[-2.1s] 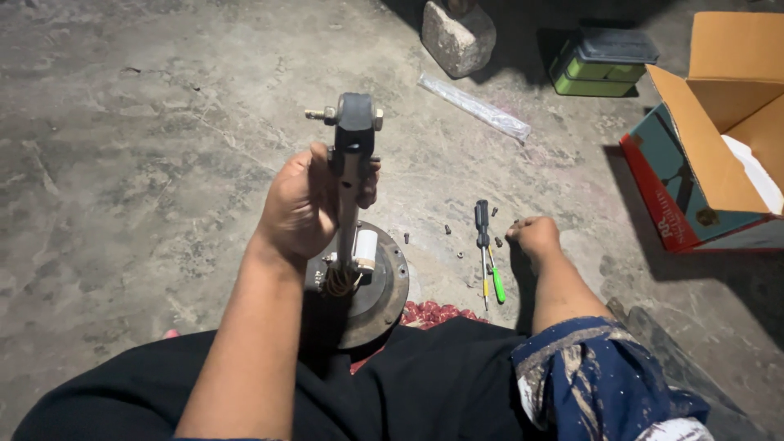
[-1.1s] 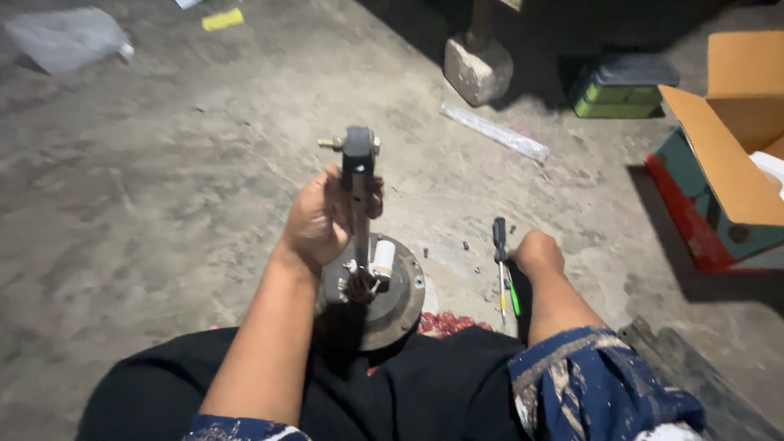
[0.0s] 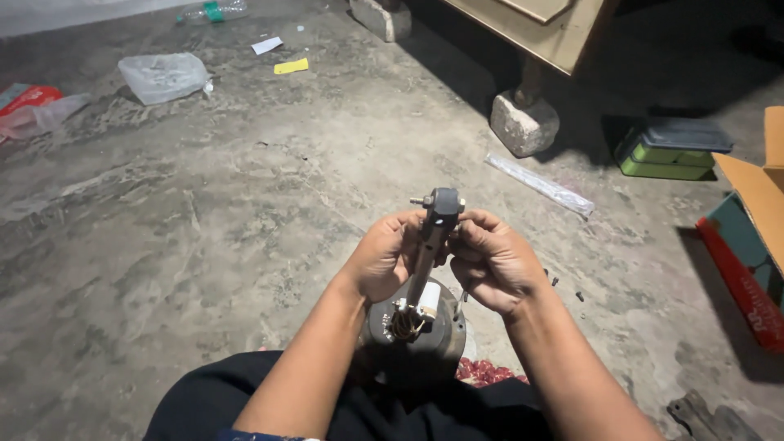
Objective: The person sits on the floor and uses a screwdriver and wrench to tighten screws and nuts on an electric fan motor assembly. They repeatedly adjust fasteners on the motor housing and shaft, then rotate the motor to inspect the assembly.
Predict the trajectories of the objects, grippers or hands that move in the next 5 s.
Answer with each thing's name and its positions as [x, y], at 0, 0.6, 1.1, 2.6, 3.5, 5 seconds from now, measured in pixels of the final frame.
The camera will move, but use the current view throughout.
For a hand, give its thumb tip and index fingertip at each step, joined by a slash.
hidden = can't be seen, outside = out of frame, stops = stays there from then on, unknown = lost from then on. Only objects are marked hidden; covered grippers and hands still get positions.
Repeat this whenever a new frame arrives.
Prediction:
metal open-ended wrench: [464, 294] [466, 293] [471, 281] [485, 278] [561, 309] [534, 268]
right hand: [468, 224]/[461, 221] [461, 223]/[456, 218] [453, 231]/[448, 219] [457, 240]/[454, 222] [525, 254]/[522, 254] [503, 232]/[503, 221]

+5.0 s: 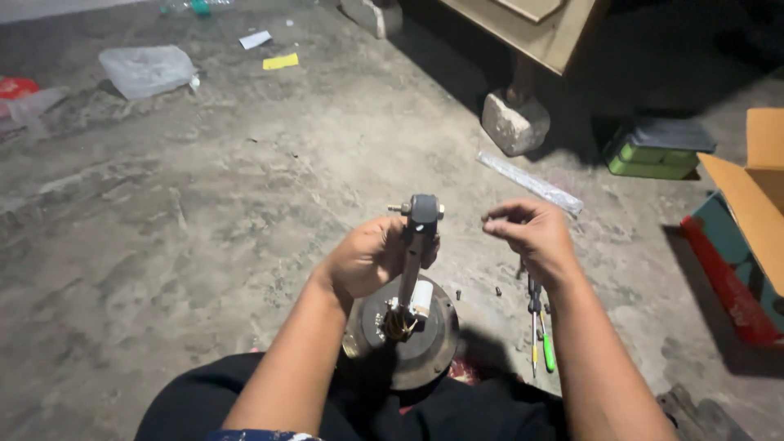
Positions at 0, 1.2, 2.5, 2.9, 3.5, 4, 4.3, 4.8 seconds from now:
metal open-ended wrench: [522, 266] [467, 269] hidden [482, 283] hidden hidden hidden hidden
small metal nut: [485, 220] [438, 233] [439, 237] [438, 235] [438, 231] [434, 233] [438, 233] hidden
left hand: [400, 226]/[427, 234] [392, 222]/[427, 232] [391, 223]/[425, 233] [389, 223]/[423, 233] [390, 226]/[426, 234] [390, 223]/[424, 232] [393, 226]/[430, 232] [418, 223]/[439, 234]
right hand: [491, 230]/[491, 219] [440, 240]/[443, 225] [442, 253]/[439, 246] [452, 249]/[444, 227] [438, 237]/[432, 227] [433, 242]/[432, 228] [433, 241]/[436, 227] [441, 231]/[441, 228]

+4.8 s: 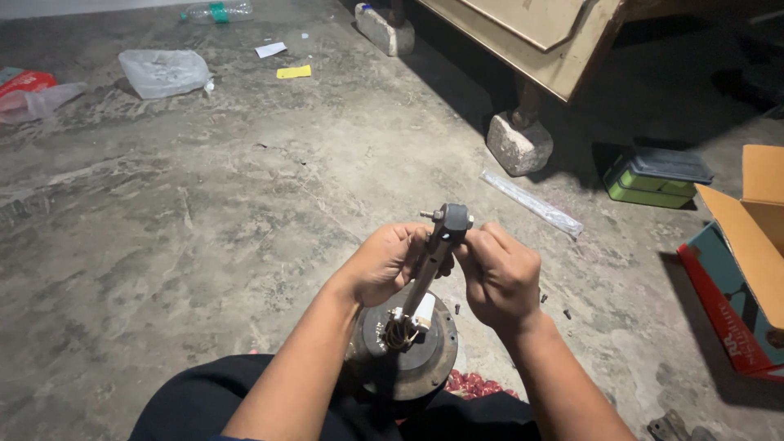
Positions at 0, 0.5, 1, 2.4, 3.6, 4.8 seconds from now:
fan motor assembly with downrod: [407, 316] [404, 318] [396, 319] stops
metal open-ended wrench: hidden [491, 309] hidden [477, 305] [499, 298] [472, 308]
left hand: [435, 235]/[453, 247] [426, 232]/[440, 242] [420, 217]/[451, 249] [413, 244]/[427, 229] [426, 237]/[430, 233] [425, 225]/[455, 260]
right hand: [458, 244]/[459, 241] [453, 258]/[450, 236] [455, 253]/[456, 235] [450, 259]/[451, 222] [463, 260]/[466, 235] [459, 253]/[460, 246]

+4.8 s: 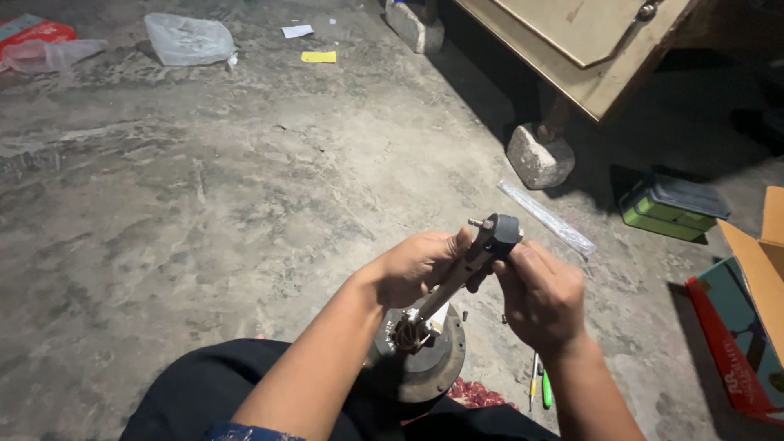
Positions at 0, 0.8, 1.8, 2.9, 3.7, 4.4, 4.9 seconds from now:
fan motor assembly with downrod: [423, 318] [433, 317] [433, 314] [432, 314] [429, 318] [431, 316] [444, 311]
metal open-ended wrench: [505, 317] [541, 269] [542, 250] [552, 248] [543, 253] [553, 233] [523, 207]
small metal nut: hidden [487, 257] [505, 256] [511, 255] [509, 253] hidden hidden
left hand: [464, 228]/[487, 266] [451, 225]/[480, 248] [461, 227]/[488, 235] [471, 232]/[494, 257] [473, 232]/[495, 255] [477, 237]/[499, 265] [476, 236]/[506, 257]
right hand: [497, 260]/[499, 254] [547, 243]/[551, 215] [575, 234]/[589, 220] [571, 242]/[591, 220] [549, 249]/[573, 226] [561, 222]/[581, 188] [528, 184]/[523, 165]

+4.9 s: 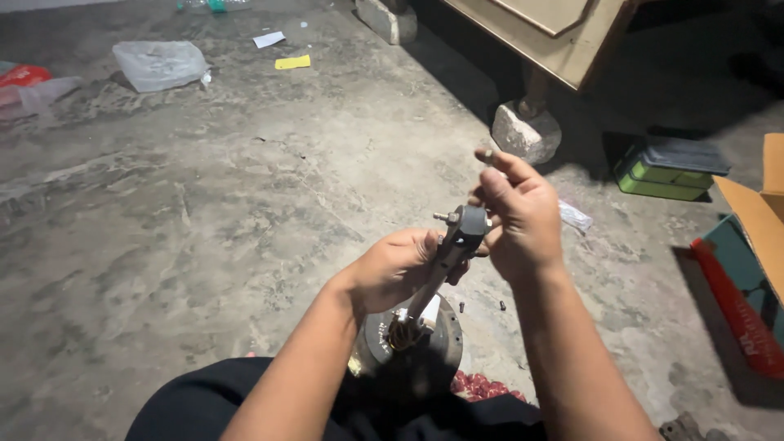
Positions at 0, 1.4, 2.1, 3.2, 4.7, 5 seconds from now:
fan motor assembly with downrod: [413, 316] [401, 324] [404, 317] [404, 356] [401, 355] [407, 332]
metal open-ended wrench: [485, 196] [456, 254] [443, 262] [435, 268] [441, 263] [432, 258]
left hand: [436, 235]/[472, 251] [426, 242]/[441, 215] [411, 241]/[442, 220] [413, 258]/[428, 227] [415, 254]/[425, 222] [417, 229]/[423, 208]
right hand: [485, 172]/[480, 152] [399, 278]/[424, 236] [400, 278]/[419, 269] [420, 298]/[436, 277] [424, 279]/[437, 266] [419, 317]/[433, 247]

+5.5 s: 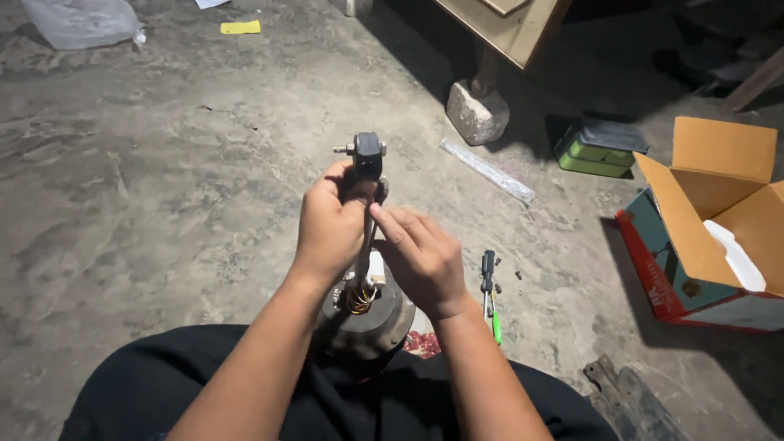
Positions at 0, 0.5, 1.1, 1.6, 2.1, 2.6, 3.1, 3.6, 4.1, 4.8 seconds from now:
metal open-ended wrench: [376, 214] [387, 214] [388, 213] [388, 206] [382, 216] [385, 209] [384, 200] [393, 199] [408, 243] hidden
left hand: [369, 186]/[375, 169] [370, 183]/[376, 168] [372, 182]/[375, 171] [371, 184]/[377, 172] [371, 181]/[375, 169] [372, 180]/[374, 170] [378, 179]/[371, 168] [383, 185]/[381, 171] [385, 187]/[390, 177] [390, 189]/[391, 184]
right hand: [378, 245]/[374, 209] [377, 238]/[377, 217] [387, 239]/[380, 211] [390, 239]/[384, 209] [382, 236]/[375, 226] [387, 234]/[381, 212] [382, 227]/[380, 207] [396, 232]/[391, 203] [393, 227]/[392, 199] [367, 222]/[394, 190]

